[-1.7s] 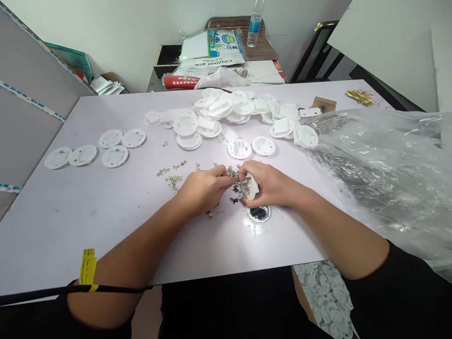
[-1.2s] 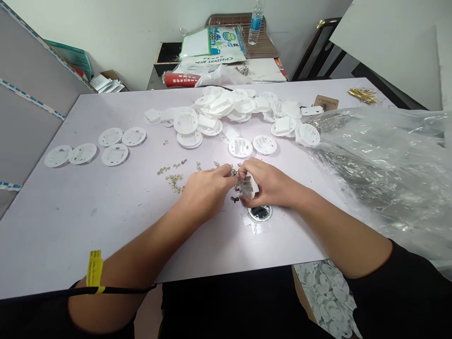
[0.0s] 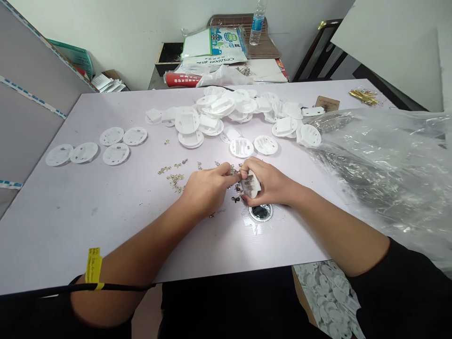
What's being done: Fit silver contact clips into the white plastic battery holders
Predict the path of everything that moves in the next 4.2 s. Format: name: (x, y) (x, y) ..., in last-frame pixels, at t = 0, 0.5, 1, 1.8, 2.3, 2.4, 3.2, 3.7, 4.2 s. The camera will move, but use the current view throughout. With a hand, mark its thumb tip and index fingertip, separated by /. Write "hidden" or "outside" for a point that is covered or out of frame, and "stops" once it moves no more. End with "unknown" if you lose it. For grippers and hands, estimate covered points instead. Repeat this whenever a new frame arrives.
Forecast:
white round battery holder: (251, 185) (251, 184) (256, 176) (247, 164) (246, 166) (249, 168) (254, 159) (246, 170) (244, 174)
thin metal hand tool: (238, 177) (240, 180) (240, 173) (213, 174) (209, 184) (212, 186) (228, 198) (217, 165) (221, 169)
left hand: (218, 183)/(238, 180) (218, 186)/(239, 183) (229, 180)/(241, 173) (237, 178)/(235, 175) (234, 176)/(228, 177) (237, 178)/(231, 178) (216, 199)/(216, 204) (230, 174)/(222, 174) (231, 174)/(231, 173)
right hand: (246, 197)/(246, 180) (247, 197)/(246, 180) (245, 194)/(252, 171) (258, 166)/(241, 172) (257, 172)/(236, 176) (263, 168)/(240, 177) (251, 170)/(250, 152) (242, 189)/(242, 163) (240, 193)/(239, 168)

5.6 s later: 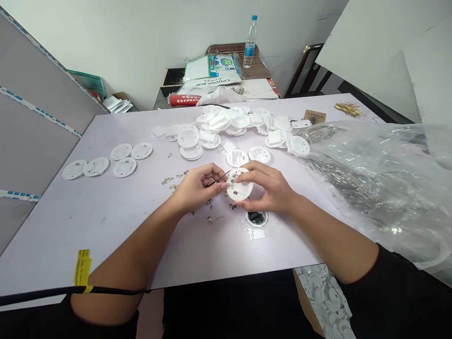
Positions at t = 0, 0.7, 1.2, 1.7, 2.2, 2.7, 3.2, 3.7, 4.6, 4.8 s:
white round battery holder: (239, 185) (246, 193) (248, 191) (250, 198) (250, 198) (248, 199) (248, 198) (249, 192) (245, 183) (244, 187)
thin metal hand tool: (220, 177) (214, 177) (223, 180) (240, 196) (240, 196) (240, 196) (240, 194) (239, 191) (223, 177) (226, 179)
silver contact clip: (229, 185) (232, 196) (238, 192) hidden hidden hidden hidden hidden hidden hidden
left hand: (229, 186)/(224, 182) (233, 197)/(224, 193) (236, 193)/(235, 189) (231, 197)/(241, 198) (229, 197)/(241, 197) (222, 198)/(236, 200) (225, 199)/(236, 202) (230, 193)/(238, 192) (237, 187)/(228, 190) (238, 189)/(231, 193)
right hand: (237, 204)/(238, 184) (245, 218)/(250, 198) (247, 210)/(253, 196) (251, 207)/(254, 198) (252, 207)/(254, 199) (251, 207)/(255, 199) (250, 207)/(254, 199) (249, 203)/(254, 191) (235, 190)/(239, 182) (239, 190)/(241, 188)

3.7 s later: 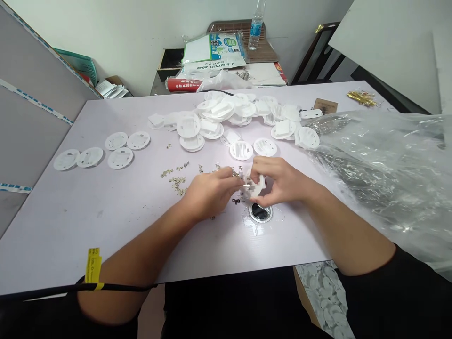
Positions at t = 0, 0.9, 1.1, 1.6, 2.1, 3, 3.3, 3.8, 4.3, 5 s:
white round battery holder: (256, 187) (253, 178) (252, 183) (245, 179) (245, 183) (102, 141) (107, 144) stops
white round battery holder: (265, 147) (265, 147) (265, 147) (265, 147) (265, 147) (263, 149) (264, 152) (264, 153) (262, 152) (249, 162)
thin metal hand tool: (243, 186) (227, 171) (230, 173) (223, 166) (221, 168) (216, 167) (215, 166) (222, 174) (218, 165) (213, 162)
left hand: (233, 187)/(241, 186) (242, 182)/(232, 185) (244, 185)/(235, 188) (236, 177)/(228, 182) (240, 185)/(225, 186) (147, 130)/(155, 146) (217, 174)/(216, 168) (221, 177)/(223, 180) (214, 169)/(215, 171) (229, 169)/(223, 172)
right hand: (254, 198)/(259, 185) (240, 185)/(244, 176) (244, 185)/(246, 182) (241, 188)/(240, 177) (241, 195)/(251, 187) (259, 158)/(262, 157) (256, 161)/(264, 159) (257, 164)/(264, 149) (261, 153)/(264, 151) (246, 161)/(247, 160)

